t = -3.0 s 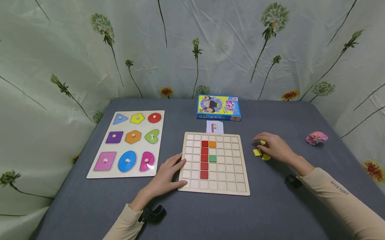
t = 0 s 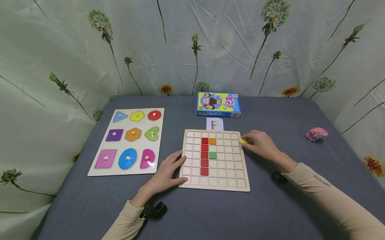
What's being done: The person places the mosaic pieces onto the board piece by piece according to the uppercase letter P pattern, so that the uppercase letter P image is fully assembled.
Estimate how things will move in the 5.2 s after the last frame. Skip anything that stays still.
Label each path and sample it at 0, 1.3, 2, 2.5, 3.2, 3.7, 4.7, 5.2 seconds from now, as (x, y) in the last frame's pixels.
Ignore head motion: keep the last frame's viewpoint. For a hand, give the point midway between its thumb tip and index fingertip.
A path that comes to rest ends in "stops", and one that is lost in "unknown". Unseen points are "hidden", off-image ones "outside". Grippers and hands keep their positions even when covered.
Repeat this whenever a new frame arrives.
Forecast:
yellow quarter-circle mosaic piece: (243, 141) (225, 141) (221, 141) stops
right hand: (240, 143) (222, 143) (218, 142) (217, 142) (227, 139) (239, 139) (254, 146) (256, 150)

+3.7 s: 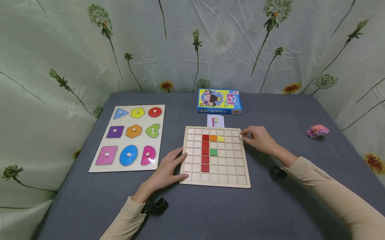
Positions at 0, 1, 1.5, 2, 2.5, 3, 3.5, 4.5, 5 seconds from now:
yellow square mosaic piece: hidden (257, 146) (258, 146) (255, 146) (251, 146) (247, 146) (241, 145) (230, 146) (226, 145)
right hand: (240, 137) (255, 144) (257, 147) (254, 147) (250, 147) (245, 147) (239, 147) (227, 147) (223, 147)

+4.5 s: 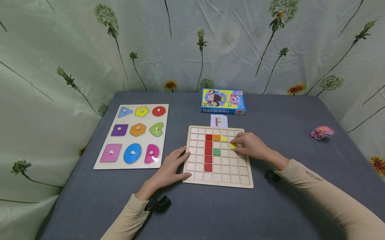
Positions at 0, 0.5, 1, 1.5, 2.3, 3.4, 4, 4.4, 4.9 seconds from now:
yellow square mosaic piece: (233, 146) (229, 145) (226, 145) stops
right hand: (231, 147) (227, 146) (223, 146) (221, 146) (226, 143) (251, 144) (261, 146) (266, 149) (267, 152)

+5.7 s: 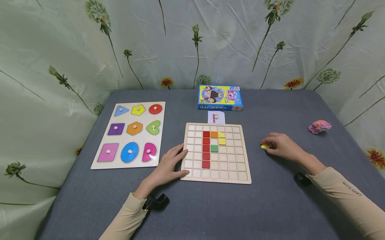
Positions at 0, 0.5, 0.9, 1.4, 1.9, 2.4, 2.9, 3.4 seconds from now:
yellow quarter-circle mosaic piece: (265, 147) (262, 146) (258, 146) (251, 148) (245, 149) (237, 149) (233, 150) (228, 151)
right hand: (263, 148) (260, 147) (257, 148) (249, 149) (242, 150) (234, 150) (230, 151) (225, 153)

